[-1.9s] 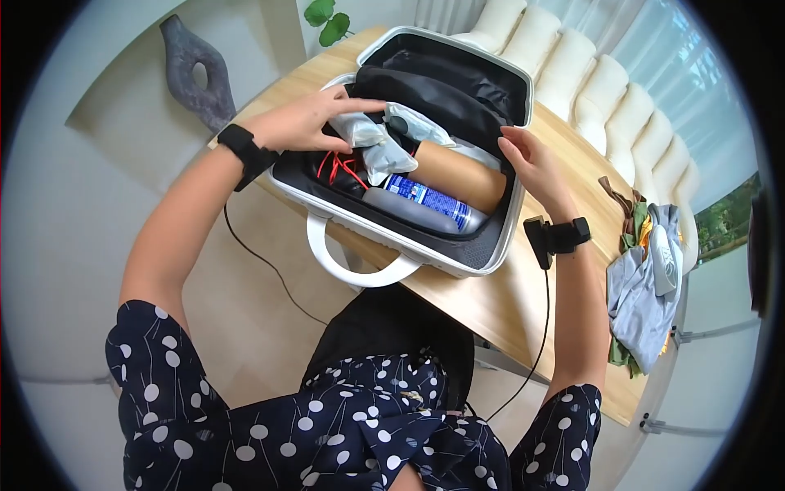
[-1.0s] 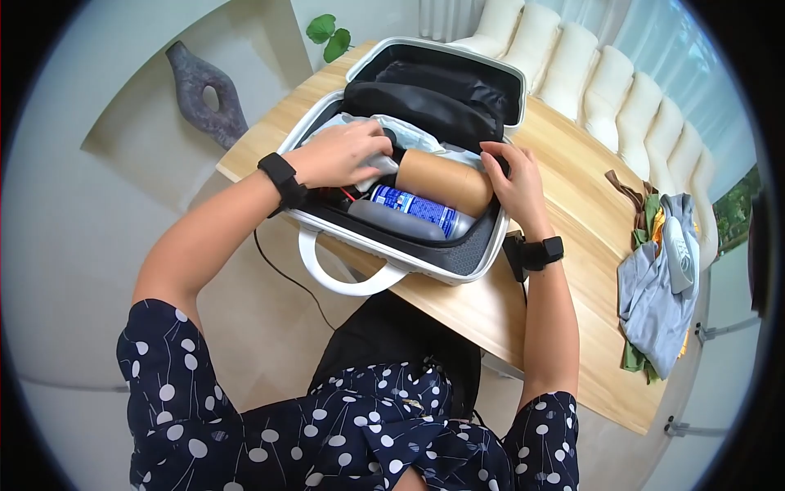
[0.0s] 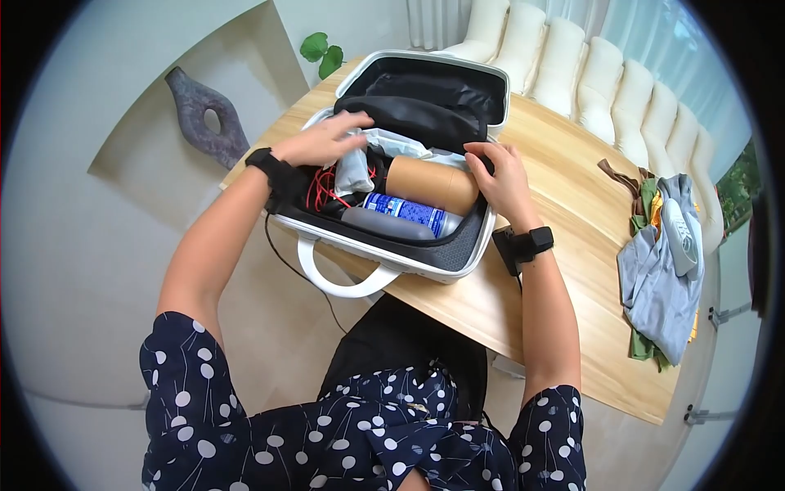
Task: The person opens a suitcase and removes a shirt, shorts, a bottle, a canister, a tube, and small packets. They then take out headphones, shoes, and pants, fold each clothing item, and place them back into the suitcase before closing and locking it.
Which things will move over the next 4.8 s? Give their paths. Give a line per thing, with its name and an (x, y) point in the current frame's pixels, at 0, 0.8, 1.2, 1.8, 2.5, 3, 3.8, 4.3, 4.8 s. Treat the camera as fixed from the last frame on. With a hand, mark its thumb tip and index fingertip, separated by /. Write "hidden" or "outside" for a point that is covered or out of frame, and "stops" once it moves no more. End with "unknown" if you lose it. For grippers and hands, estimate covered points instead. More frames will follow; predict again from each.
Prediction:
left hand: (364, 142)/(368, 124) (318, 126)/(320, 116) (342, 103)/(333, 111) (299, 156)/(301, 155) (346, 122)/(341, 117) (328, 112)/(334, 108) (282, 178)/(282, 174) (369, 228)/(364, 232) (471, 213)/(460, 220)
right hand: (471, 158)/(471, 150) (475, 117)/(487, 117) (471, 101)/(483, 81) (458, 230)/(422, 214) (433, 242)/(429, 226) (434, 242)/(431, 227) (433, 241)/(431, 225) (436, 241)/(432, 219) (503, 182)/(499, 178)

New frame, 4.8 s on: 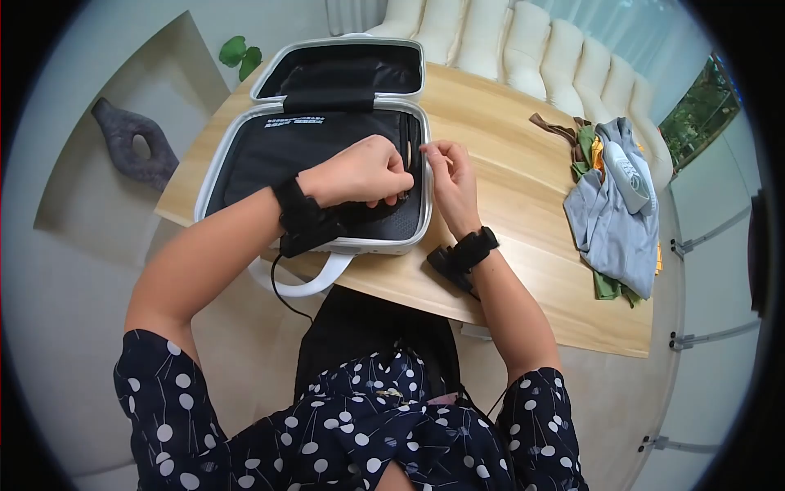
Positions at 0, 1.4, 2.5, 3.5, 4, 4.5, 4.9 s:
white hard-shell suitcase: (325, 145) (325, 145) (331, 140) (362, 146) (372, 149) (305, 127) (300, 126)
left hand: (403, 185)/(393, 195) (388, 215)/(385, 204) (430, 250)/(437, 208) (320, 191)/(315, 155) (278, 167)/(290, 141) (223, 138)/(239, 118) (225, 173)/(228, 148)
right hand: (433, 149)/(428, 145) (408, 210)/(407, 199) (404, 106)/(405, 93) (467, 196)/(474, 180) (411, 241)/(433, 237) (398, 204)/(392, 163) (397, 175)/(406, 125)

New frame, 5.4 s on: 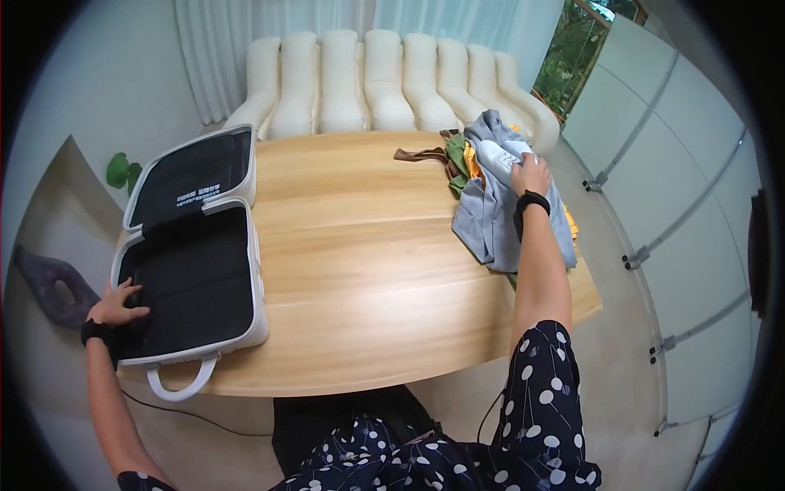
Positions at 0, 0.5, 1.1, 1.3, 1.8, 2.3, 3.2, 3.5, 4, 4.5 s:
white sneaker: (500, 162) (510, 161) (192, 188) (148, 241) (160, 256) (165, 254) (159, 283) (167, 289) (139, 295) (137, 295)
white sneaker: (521, 152) (532, 156) (174, 158) (130, 224) (157, 260) (159, 252) (197, 291) (197, 292) (163, 287) (160, 296)
left hand: (145, 317)/(137, 290) (156, 243)/(152, 227) (156, 221)/(178, 209) (122, 218)/(138, 212) (133, 219)/(155, 223) (137, 222)/(155, 227) (213, 302)/(204, 271) (222, 318)/(212, 299) (152, 306)/(148, 301) (155, 323)/(145, 319)
right hand: (515, 162)/(525, 150) (529, 180)/(539, 172) (253, 160)/(251, 137) (186, 222)/(186, 197) (184, 261)/(203, 237) (191, 229)/(188, 218) (227, 261)/(220, 269) (218, 269)/(214, 261) stops

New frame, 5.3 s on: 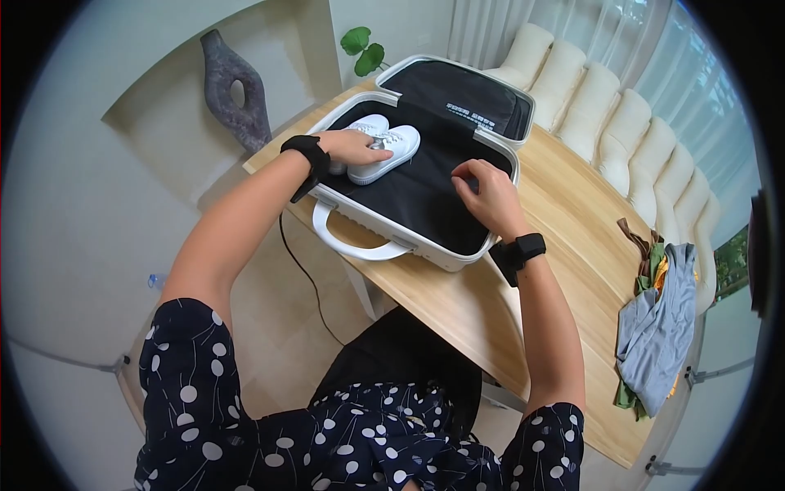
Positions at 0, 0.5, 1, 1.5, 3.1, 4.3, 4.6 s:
white hard-shell suitcase: (420, 162) (420, 162) (420, 162) (420, 162) (420, 162) (420, 162) (437, 148)
left hand: (387, 154)/(368, 146) (348, 134)/(348, 134) (365, 167)/(352, 155) (373, 168)/(362, 156) (374, 172)/(363, 155) (458, 242)/(476, 217) (486, 268)/(508, 246)

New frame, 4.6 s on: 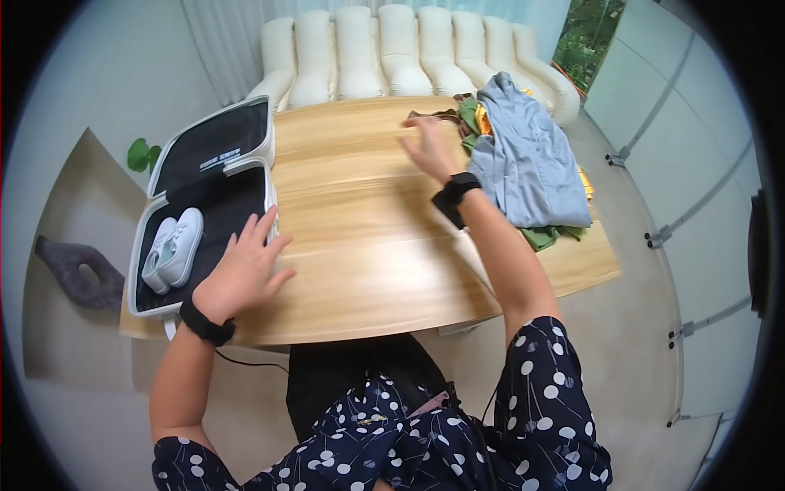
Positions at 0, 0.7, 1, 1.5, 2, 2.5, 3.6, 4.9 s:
white hard-shell suitcase: (208, 209) (207, 208) (204, 231) stops
gray-blue shirt: (527, 160) (528, 159) (420, 233) (396, 241) (398, 243) (403, 251) (407, 272) hidden
left hand: (282, 269)/(285, 237) (273, 256)/(275, 223) (344, 193)/(328, 176) (313, 185)/(314, 177) (315, 195)/(306, 200) (361, 220)/(361, 209) (321, 277)/(320, 242) unknown
right hand: (397, 139)/(400, 126) (491, 152)/(489, 152) (414, 301)/(403, 296) (429, 197)/(420, 195) (438, 193)/(430, 192) (437, 194)/(430, 194) (457, 206)/(456, 195) unknown

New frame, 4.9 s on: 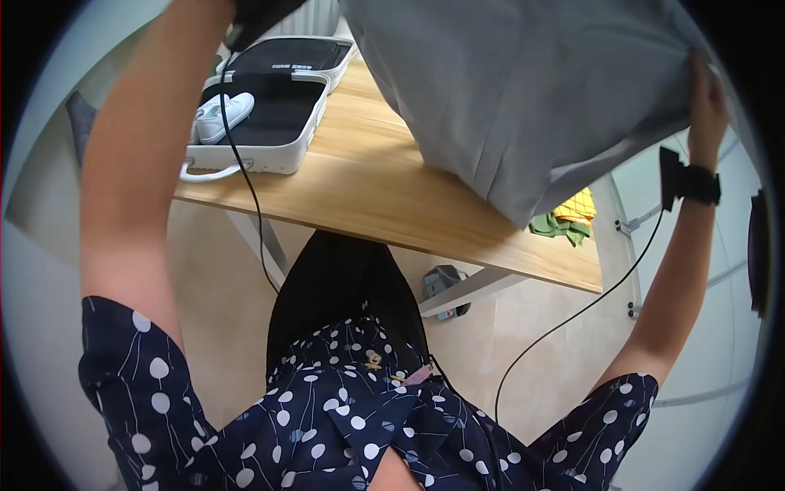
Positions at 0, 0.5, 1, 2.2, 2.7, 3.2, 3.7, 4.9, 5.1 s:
gray-blue shirt: hidden hidden (484, 184) (544, 148) (598, 165) (602, 186) (594, 176) (594, 201) (535, 111)

